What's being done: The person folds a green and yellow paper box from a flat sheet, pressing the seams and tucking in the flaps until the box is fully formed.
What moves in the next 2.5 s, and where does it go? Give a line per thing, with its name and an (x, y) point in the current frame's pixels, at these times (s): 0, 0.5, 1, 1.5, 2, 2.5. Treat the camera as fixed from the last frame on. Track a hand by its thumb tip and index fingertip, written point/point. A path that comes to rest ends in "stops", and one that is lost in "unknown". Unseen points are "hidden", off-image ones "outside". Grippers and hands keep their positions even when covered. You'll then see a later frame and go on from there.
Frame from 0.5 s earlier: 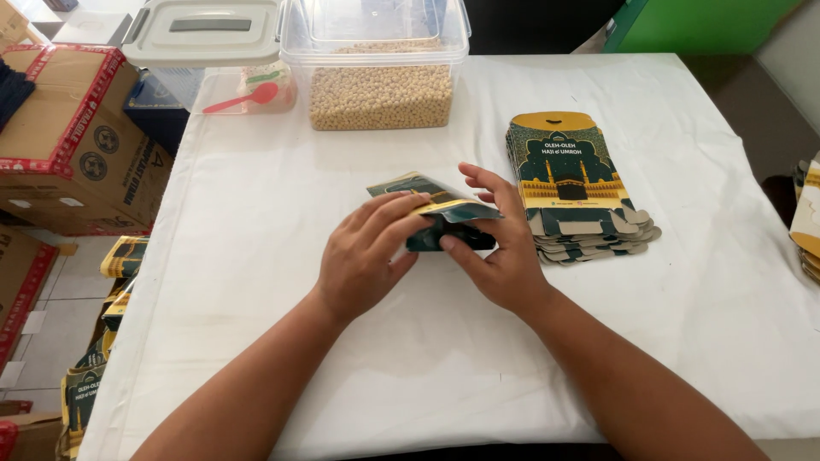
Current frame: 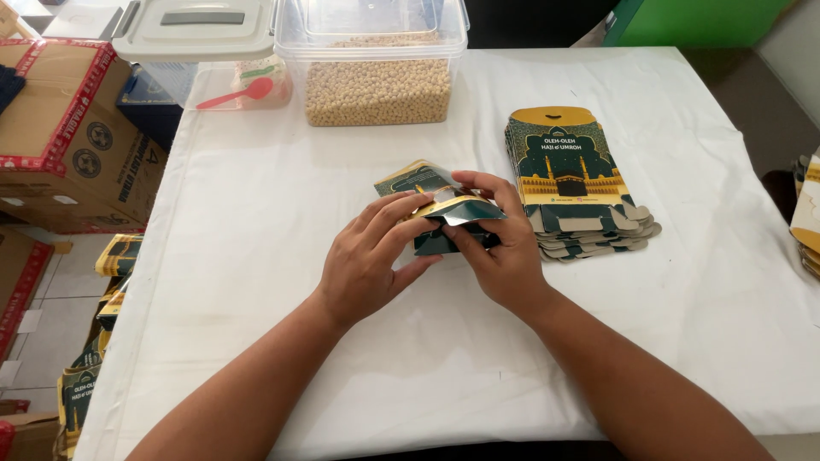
green and yellow paper box: (441, 209) (445, 207) (433, 207) (410, 208) (411, 210) (419, 208)
left hand: (438, 252)/(437, 220) (442, 258)/(442, 223) (418, 239)/(426, 216) (422, 242)/(432, 231) (428, 245)/(422, 237) (408, 234)/(392, 206)
right hand: (445, 226)/(441, 211) (439, 232)/(444, 222) (477, 230)/(446, 195) (441, 239)/(440, 223) (425, 262)/(425, 223) (454, 223)/(453, 192)

